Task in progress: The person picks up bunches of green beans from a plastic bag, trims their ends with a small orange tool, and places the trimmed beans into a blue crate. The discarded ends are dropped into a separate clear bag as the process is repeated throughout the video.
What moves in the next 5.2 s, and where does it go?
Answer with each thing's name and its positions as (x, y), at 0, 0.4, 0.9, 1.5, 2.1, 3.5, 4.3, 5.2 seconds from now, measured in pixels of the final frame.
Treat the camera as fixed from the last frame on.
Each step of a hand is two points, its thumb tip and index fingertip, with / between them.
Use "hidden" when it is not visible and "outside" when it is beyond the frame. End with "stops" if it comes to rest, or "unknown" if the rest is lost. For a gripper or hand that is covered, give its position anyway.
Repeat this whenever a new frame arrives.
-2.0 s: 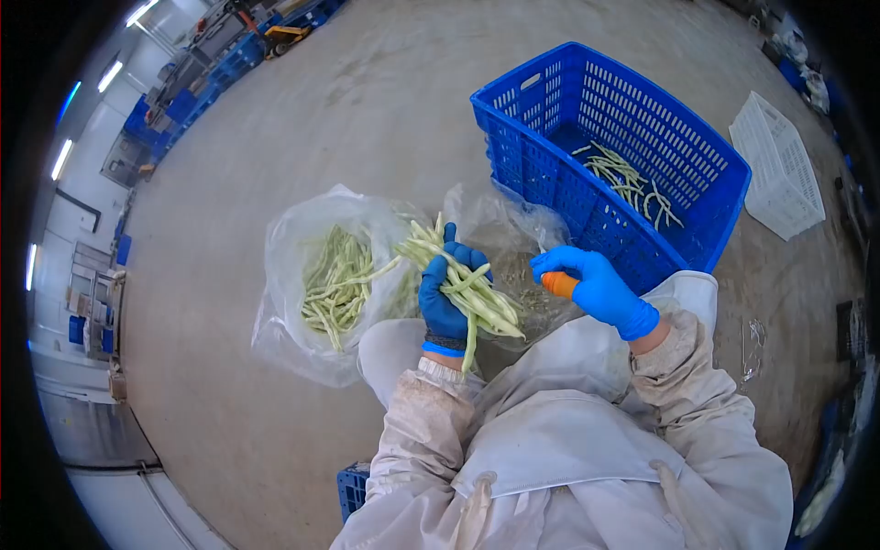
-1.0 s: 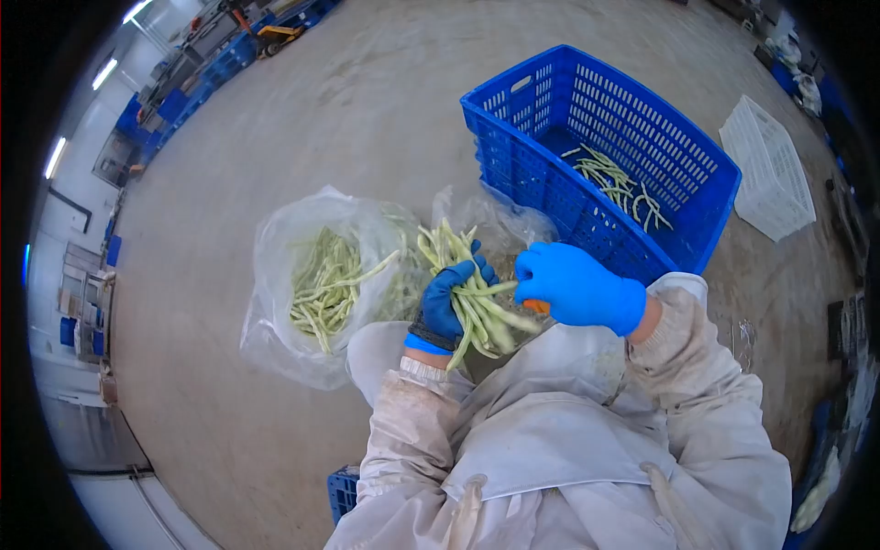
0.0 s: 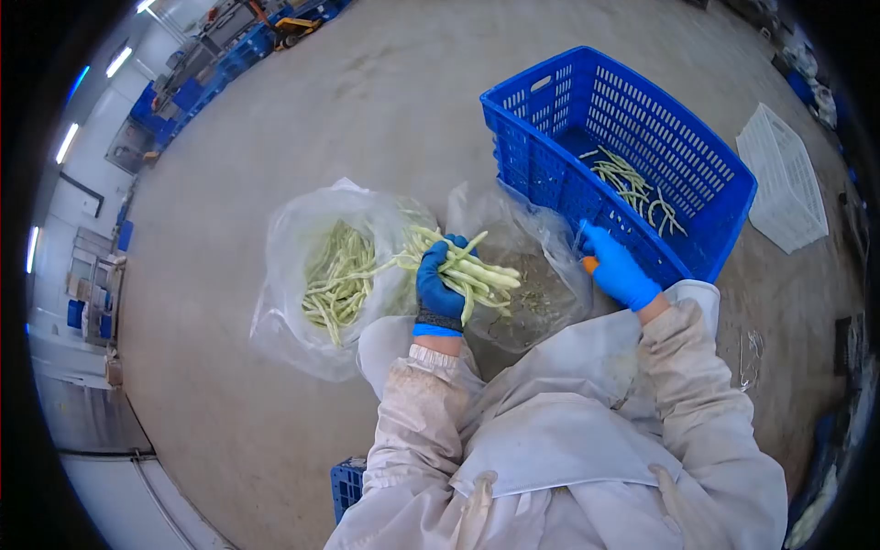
small orange-handled knife: (588, 263) (517, 296) (515, 283) (518, 286) (517, 284) (576, 269) (521, 267) (530, 298)
bunch of green beans: (454, 268) (450, 267) (449, 259) (449, 249) (455, 255) (427, 234) (454, 236) (470, 238)
left hand: (438, 245)/(448, 238) (440, 246)/(444, 234) (461, 242)/(445, 227) (427, 232)/(429, 218) (444, 235)/(437, 224) (385, 226)/(394, 216) (416, 220)/(427, 211) (426, 218)/(436, 210)
right hand: (590, 256)/(583, 228) (516, 294)/(508, 279) (512, 281)/(512, 277) (513, 285)/(503, 266) (511, 281)/(499, 276) (568, 267)/(561, 258) (511, 266)/(500, 249) (530, 295)/(519, 274)

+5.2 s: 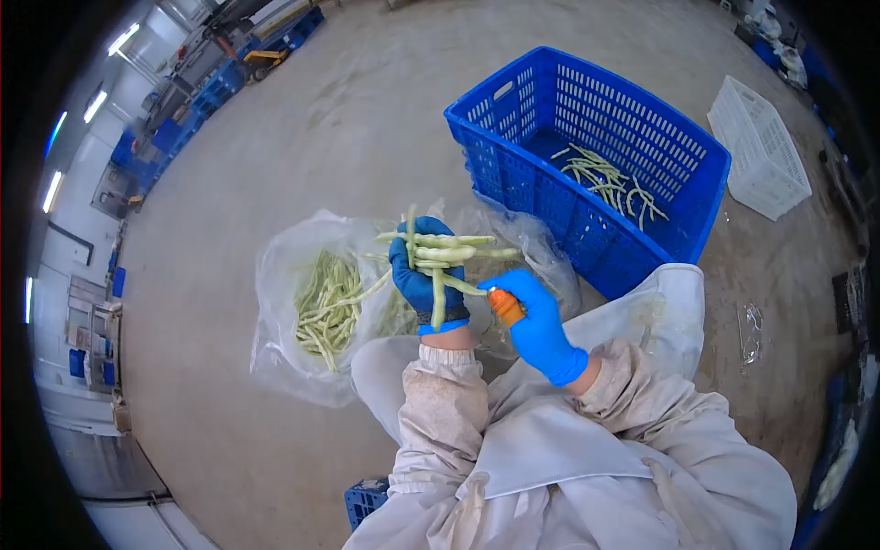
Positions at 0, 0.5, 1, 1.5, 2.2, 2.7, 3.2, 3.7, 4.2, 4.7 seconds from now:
small orange-handled knife: (505, 305) (531, 267) (513, 303) (513, 301) (510, 307) (526, 309) (533, 270) (567, 264) (506, 325) (525, 300)
bunch of green beans: (440, 254) (453, 269) (444, 269) (447, 273) (469, 301) (480, 301) (498, 310) (471, 315) (459, 305) (445, 311)
left hand: (396, 241)/(404, 232) (414, 244)/(438, 218) (403, 247)/(416, 217) (404, 250)/(424, 211) (444, 291)/(469, 226) (477, 291)/(478, 256) (502, 306)/(519, 287) (465, 306)/(476, 259) (462, 314)/(465, 257) (442, 320)/(448, 256)
right hand: (504, 302)/(491, 283) (526, 261)/(522, 244) (506, 299)/(495, 283) (509, 280)/(495, 279) (531, 299)/(517, 293) (526, 306)/(513, 292) (524, 266)/(517, 271) (567, 248)/(565, 228) (504, 324)/(482, 319) (519, 295)/(501, 280)

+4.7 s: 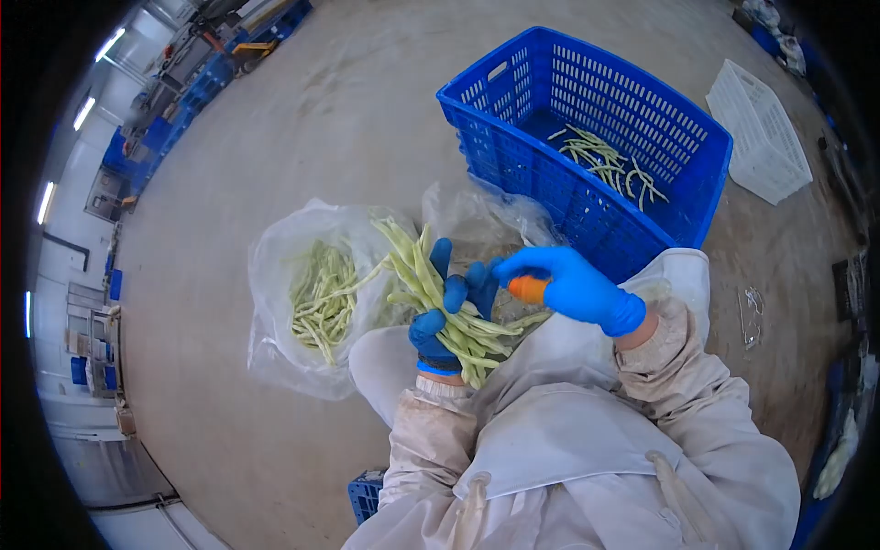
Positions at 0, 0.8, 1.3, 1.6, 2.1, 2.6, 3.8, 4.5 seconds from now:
small orange-handled knife: (527, 289) (509, 300) (525, 303) (536, 260) (584, 239) (541, 240) (530, 277) (557, 284)
bunch of green beans: (443, 302) (457, 297) (482, 291) (491, 293) (467, 290) (454, 294) (450, 288) (433, 300)
left hand: (439, 313)/(444, 244) (447, 308)/(467, 244) (491, 296)/(489, 248) (504, 304)/(512, 277) (469, 304)/(480, 255) (451, 284)/(462, 239) (428, 273)/(440, 225) (417, 297)/(420, 233)
right hand: (520, 284)/(501, 268) (505, 307)/(495, 300) (528, 297)/(518, 289) (538, 257)/(534, 250) (583, 228)/(575, 208) (534, 238)/(522, 222) (516, 271)/(507, 274) (549, 276)/(530, 258)

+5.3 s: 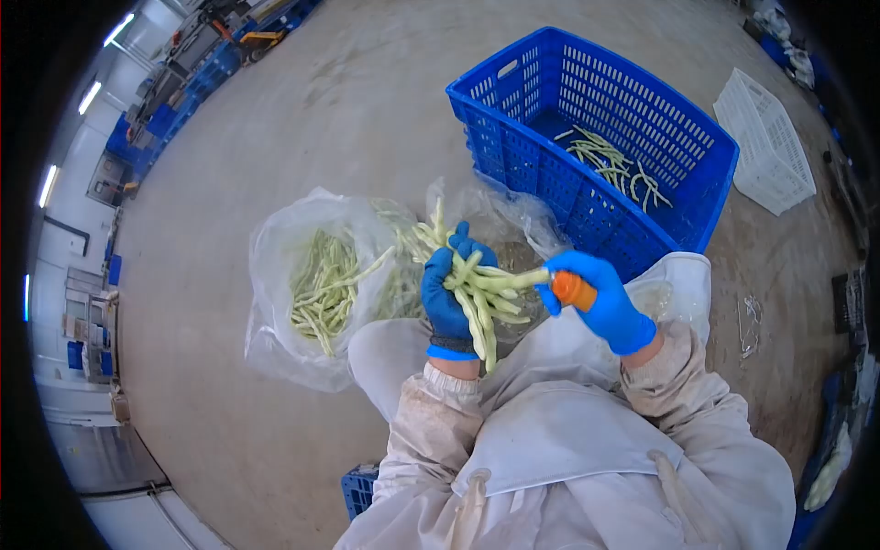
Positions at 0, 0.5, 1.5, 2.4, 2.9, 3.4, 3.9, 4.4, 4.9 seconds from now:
small orange-handled knife: (571, 289) (534, 288) (533, 269) (661, 144) (640, 143) (658, 141) (682, 139) (701, 140) (648, 131)
bunch of green beans: (467, 279) (461, 261) (502, 236) (640, 130) (634, 130) (641, 130) (638, 122) (630, 106) (632, 100)
left hand: (438, 252)/(461, 225) (470, 246)/(456, 230) (499, 221)/(510, 205) (623, 101)/(648, 116) (615, 93)/(647, 109) (628, 117)/(636, 116) (623, 100)/(636, 105) (614, 85)/(627, 86) (625, 91)/(635, 88)
right hand: (557, 286)/(541, 277) (527, 286)/(520, 293) (529, 264)/(514, 222) (660, 141)/(652, 120) (643, 141)/(649, 124) (658, 139)/(657, 124) (679, 133)/(679, 124) (698, 132)/(692, 125) (653, 123)/(658, 105)

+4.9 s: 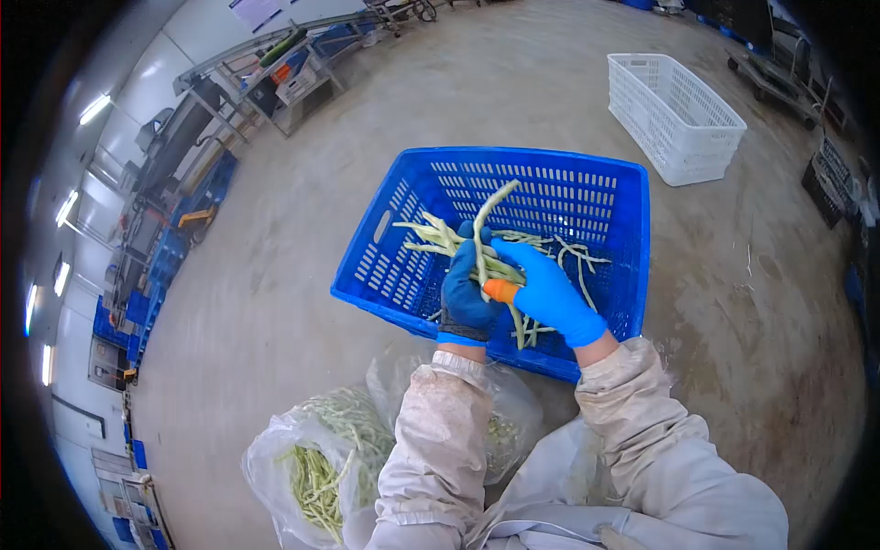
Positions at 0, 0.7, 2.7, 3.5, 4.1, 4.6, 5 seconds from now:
small orange-handled knife: (499, 290) (539, 262) (470, 326) (486, 457) (446, 457) (398, 508) (439, 499)
bunch of green beans: (470, 257) (493, 264) hidden hidden hidden hidden hidden
single green bean: hidden hidden hidden hidden (264, 493) (370, 509) (404, 499)
left hand: (461, 246)/(474, 228) (487, 254)/(504, 239) (290, 498)/(284, 485) (314, 475)/(310, 473) (271, 508)/(283, 505) (359, 523)/(378, 512) (385, 511)/(397, 498)
right hand: (500, 279)/(503, 241) (536, 262)/(526, 235) (453, 327)/(447, 312) (475, 454)/(469, 447) (433, 457)/(427, 446) (395, 501)/(367, 497) (437, 496)/(411, 488)

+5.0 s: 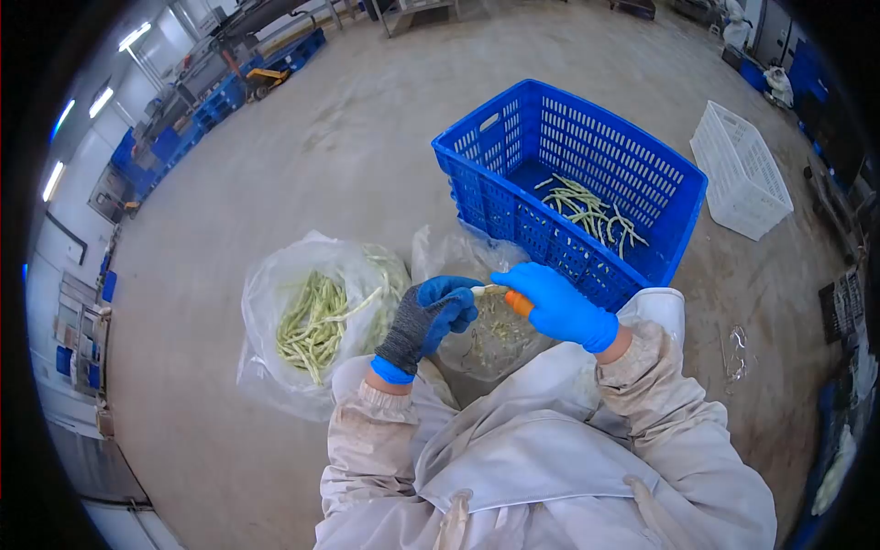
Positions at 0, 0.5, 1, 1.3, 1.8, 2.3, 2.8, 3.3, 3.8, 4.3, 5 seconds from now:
small orange-handled knife: (517, 302) (524, 285) (526, 286) (512, 293) (515, 289) (505, 286) (499, 300) (515, 325) (541, 314) (544, 298) (520, 291)
single green bean: (485, 290) (485, 278) (467, 271) (489, 281) (490, 285) (488, 278) (473, 279) (495, 303) (484, 246) (548, 277) (488, 293)
left hand: (466, 292)/(476, 289) (469, 287)/(486, 276) (450, 282)/(466, 268) (477, 287)/(487, 276) (472, 290)/(491, 282) (480, 288)/(493, 277) (466, 284)/(482, 270) (484, 303)/(505, 299) (493, 240)/(499, 241) (529, 268)/(530, 258) (490, 298)/(496, 293)
right hand: (515, 300)/(497, 281) (511, 281)/(499, 268) (518, 276)/(512, 258) (505, 289)/(496, 269) (503, 291)/(496, 283) (499, 283)/(491, 269) (491, 297)/(487, 285) (521, 321)/(508, 316) (542, 309)/(532, 288) (542, 297)/(542, 265) (523, 282)/(506, 261)

